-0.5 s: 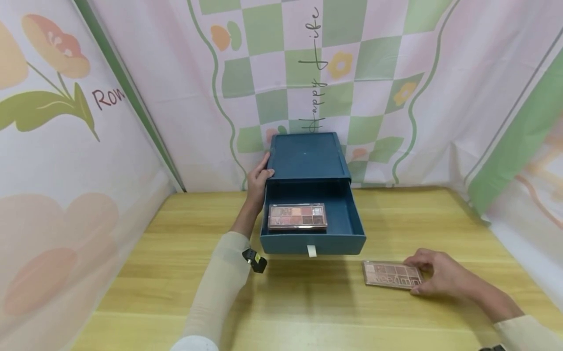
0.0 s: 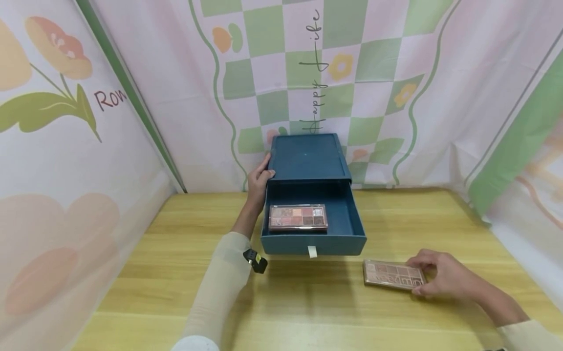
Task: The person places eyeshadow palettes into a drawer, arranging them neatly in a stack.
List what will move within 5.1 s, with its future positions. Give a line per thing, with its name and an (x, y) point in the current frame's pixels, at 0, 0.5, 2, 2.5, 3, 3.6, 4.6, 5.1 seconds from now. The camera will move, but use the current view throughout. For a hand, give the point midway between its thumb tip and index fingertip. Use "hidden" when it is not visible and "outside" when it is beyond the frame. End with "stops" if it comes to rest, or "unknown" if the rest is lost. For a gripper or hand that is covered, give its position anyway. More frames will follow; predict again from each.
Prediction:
beige eyeshadow palette with lettering: (394, 275) (396, 265) (404, 226) (395, 213) (365, 206) (326, 205) (297, 213) (297, 213)
right hand: (419, 280) (425, 268) (438, 232) (429, 220) (395, 211) (355, 207) (324, 213) (330, 209)

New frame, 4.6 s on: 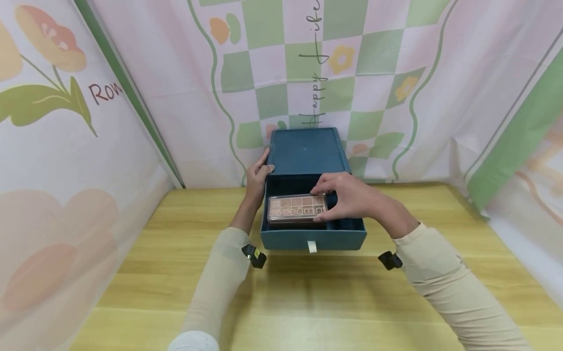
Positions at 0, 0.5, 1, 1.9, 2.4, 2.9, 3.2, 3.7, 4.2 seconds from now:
beige eyeshadow palette with lettering: (297, 208) (297, 208) (298, 208) (298, 208) (298, 208) (298, 208) (297, 204) (296, 196) (297, 188)
teal drawer with white pull tab: (312, 218) (312, 218) (312, 218) (312, 218) (312, 217) (312, 217) (312, 213) (311, 205) (309, 197)
right hand: (324, 208) (330, 204) (347, 214) (318, 257) (318, 256) (312, 247) (313, 242) (312, 231) (311, 218)

